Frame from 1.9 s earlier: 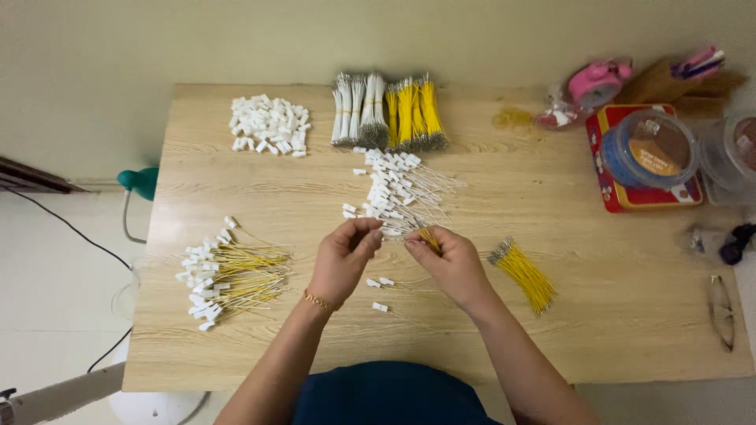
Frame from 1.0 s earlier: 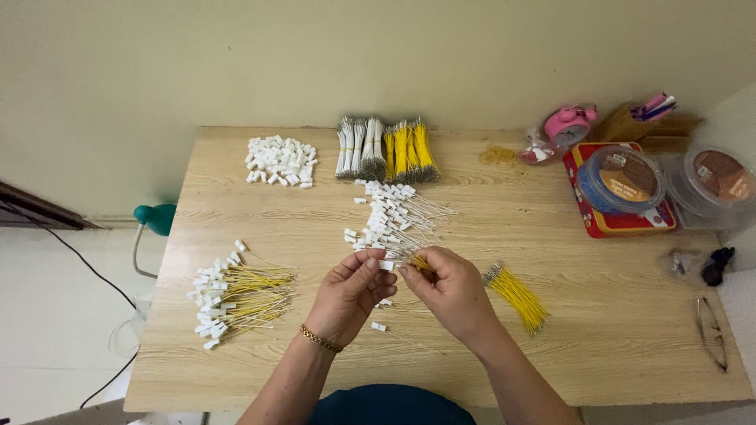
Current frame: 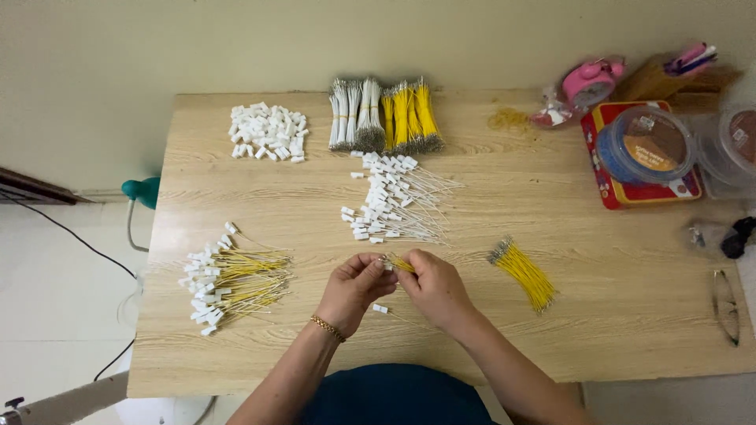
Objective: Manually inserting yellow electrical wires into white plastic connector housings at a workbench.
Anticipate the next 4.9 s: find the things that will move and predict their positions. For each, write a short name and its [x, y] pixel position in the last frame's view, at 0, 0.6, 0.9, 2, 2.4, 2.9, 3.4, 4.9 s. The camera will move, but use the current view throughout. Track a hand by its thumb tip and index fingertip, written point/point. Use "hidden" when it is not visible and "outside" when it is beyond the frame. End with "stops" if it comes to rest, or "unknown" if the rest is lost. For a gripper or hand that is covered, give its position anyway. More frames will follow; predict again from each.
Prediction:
small bunch of yellow wires: [403, 264] [469, 233] [446, 240] [416, 265] [425, 264] [426, 268] [419, 268] [451, 239]
white connector with white wire: [386, 263] [387, 281] [387, 281] hidden hidden hidden hidden hidden
white connector with white wire: [376, 240] [376, 240] [378, 235] [379, 263] [381, 257] [383, 262] [387, 267] [386, 279]
left hand: [380, 261]/[381, 260] [377, 271]/[373, 266] [377, 244]/[375, 236] [380, 266]/[380, 262] [376, 262]/[378, 248] [373, 261]/[379, 248] [376, 263]/[384, 253] [384, 256]/[381, 247]
right hand: [398, 273]/[402, 270] [464, 232]/[460, 236] [435, 244]/[437, 244] [394, 274]/[391, 267] [405, 265]/[403, 260] [408, 274]/[409, 266] [407, 274]/[405, 267] [444, 237]/[444, 241]

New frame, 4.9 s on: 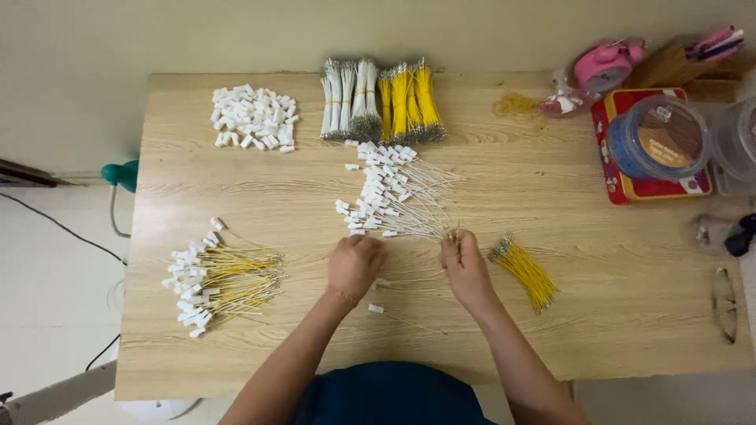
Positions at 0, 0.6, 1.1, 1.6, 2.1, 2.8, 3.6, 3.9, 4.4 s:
small bunch of yellow wires: [454, 241] [445, 249] [416, 282] [421, 295] [427, 295] [414, 285] [460, 244] [438, 256] [430, 257]
white connector with white wire: [358, 234] [381, 233] [380, 269] [376, 272] [374, 271] [382, 277] [370, 278] stops
left hand: [381, 254]/[377, 245] [393, 243]/[391, 233] [381, 278]/[382, 271] [375, 287]/[376, 269] [369, 285]/[374, 268] [381, 283]/[385, 271] [349, 240]/[350, 234] [344, 221]/[347, 212] [340, 231]/[341, 221]
right hand: [446, 239]/[445, 243] [425, 255]/[427, 256] [394, 290]/[392, 285] [407, 300]/[404, 290] [412, 303]/[408, 297] [403, 296]/[405, 291] [448, 242]/[445, 246] [423, 263]/[428, 264] [408, 267]/[410, 260]

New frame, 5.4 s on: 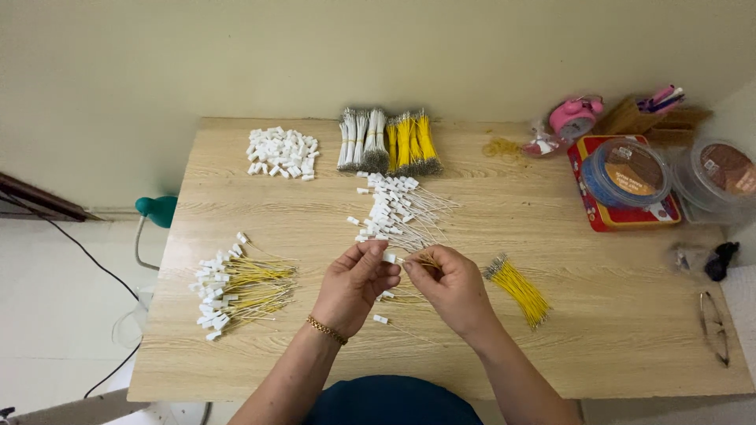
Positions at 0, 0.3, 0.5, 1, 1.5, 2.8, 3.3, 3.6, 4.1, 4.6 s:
small bunch of yellow wires: [426, 263] [424, 264] [421, 254] [407, 264] [405, 280] [417, 256] [426, 250] [420, 248] stops
white connector with white wire: [390, 257] [392, 261] [389, 258] [391, 268] [384, 280] hidden hidden hidden hidden hidden
white connector with white wire: [353, 220] [353, 220] [353, 220] [353, 220] [355, 223] [390, 258] [380, 250] [382, 253] [387, 255] [389, 257]
left hand: [376, 246]/[384, 245] [378, 251]/[385, 252] [375, 249]/[383, 250] [381, 260]/[384, 265] [354, 234]/[352, 217] [385, 259]/[389, 255] [377, 253]/[378, 241] [376, 252]/[380, 244] stops
right hand: [409, 268]/[407, 263] [406, 267]/[404, 264] [411, 264]/[406, 263] [399, 270]/[401, 267] [406, 285]/[411, 290] [399, 265]/[398, 263] [409, 257]/[406, 255] [409, 252]/[406, 258] [407, 251]/[405, 255] [404, 255]/[404, 262]

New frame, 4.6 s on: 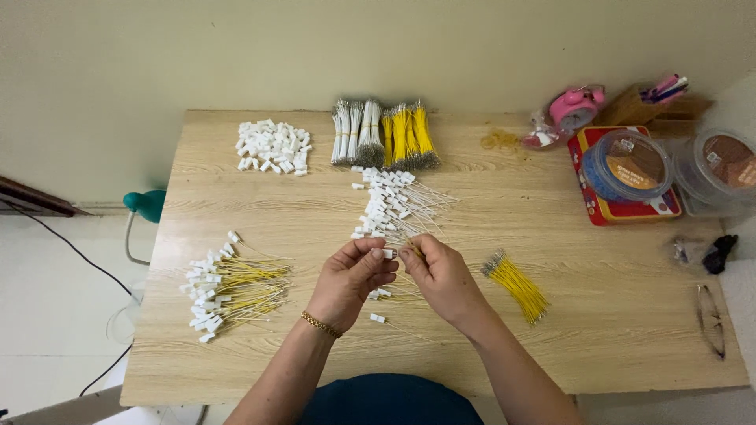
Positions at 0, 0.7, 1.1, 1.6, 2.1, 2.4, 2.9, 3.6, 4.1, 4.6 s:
small bunch of yellow wires: [416, 249] [406, 250] [402, 257] [439, 240] [432, 249] [424, 250] [423, 249] [416, 260] [422, 261] [410, 264]
white connector with white wire: [387, 254] [386, 253] [386, 261] [379, 268] [379, 268] [379, 268] [379, 268] hidden hidden hidden
white connector with white wire: hidden [364, 238] [364, 238] [364, 238] [366, 235] [366, 235] [372, 244] [389, 260] [391, 262] [394, 265]
left hand: [377, 251]/[381, 244] [374, 248]/[380, 245] [378, 257]/[380, 257] [375, 276]/[371, 264] [366, 245]/[363, 238] [367, 245]/[366, 236] [377, 254]/[373, 235] [380, 257]/[382, 246] [379, 258]/[384, 250] [387, 262]/[390, 260]
right hand: [403, 253]/[403, 260] [400, 256]/[400, 259] [397, 262]/[399, 262] [435, 238]/[428, 237] [418, 255]/[419, 254] [410, 249]/[407, 249] [403, 256]/[401, 248] [405, 269]/[403, 259] [409, 268]/[407, 262] [404, 272]/[403, 270]

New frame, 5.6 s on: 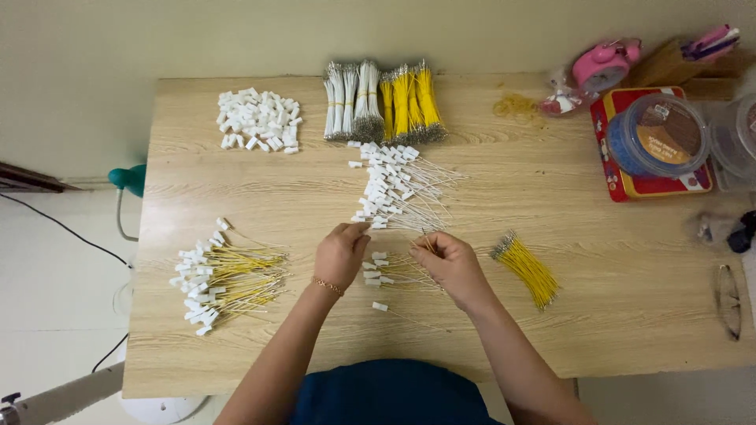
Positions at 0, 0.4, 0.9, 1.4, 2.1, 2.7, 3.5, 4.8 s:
small bunch of yellow wires: [429, 244] [418, 259] [423, 275] [425, 282] [421, 278] [409, 269] [415, 246] [424, 274]
white connector with white wire: [361, 230] [381, 261] [385, 281] [384, 284] [383, 279] [391, 272] [378, 258] hidden
white connector with white wire: hidden hidden hidden hidden hidden [358, 241] [364, 229] [377, 263]
left hand: [367, 238]/[369, 228] [384, 263]/[388, 251] [386, 277]/[390, 272] [372, 265]/[384, 263] [370, 262]/[382, 262] [385, 262]/[390, 264] [374, 232]/[374, 229] [370, 267]/[369, 250]
right hand: [413, 251]/[414, 247] [402, 265]/[400, 256] [404, 283]/[403, 275] [407, 295]/[410, 286] [412, 289]/[405, 283] [401, 281]/[403, 273] [413, 254]/[410, 251] [407, 281]/[404, 274]

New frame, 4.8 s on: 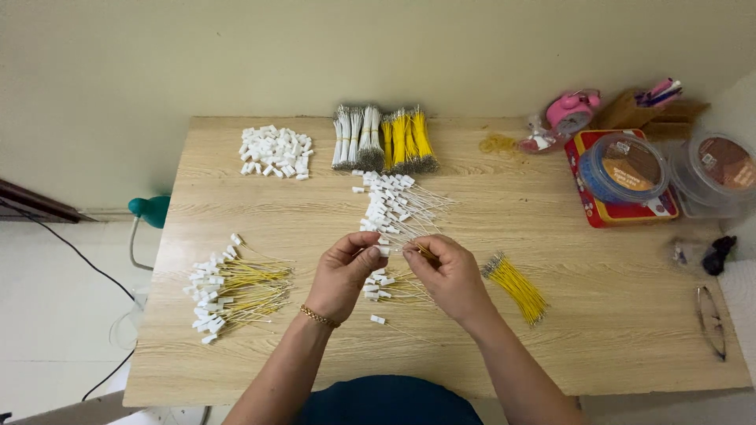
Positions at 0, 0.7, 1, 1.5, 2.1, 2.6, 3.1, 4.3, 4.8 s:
small bunch of yellow wires: [422, 251] [419, 255] [415, 256] [406, 265] [407, 259] [419, 244] [411, 249] [416, 255] [407, 259]
white connector with white wire: [382, 250] [382, 255] [386, 256] [387, 266] [379, 261] hidden hidden hidden hidden
white connector with white wire: hidden hidden [362, 236] [362, 236] [364, 231] [385, 233] [387, 252] [389, 253] [392, 257]
left hand: [375, 252]/[375, 239] [377, 258]/[379, 245] [380, 258]/[383, 246] [384, 269]/[385, 262] [382, 243]/[382, 238] [388, 242]/[387, 231] [383, 251]/[388, 247] [377, 249]/[384, 242] [382, 253]/[388, 251]
right hand: [408, 258]/[405, 253] [407, 263]/[403, 257] [407, 263]/[404, 260] [400, 270]/[403, 270] [410, 266]/[405, 261] [413, 252]/[411, 245] [407, 254]/[401, 252] [407, 262]/[407, 259] [400, 264]/[404, 264]

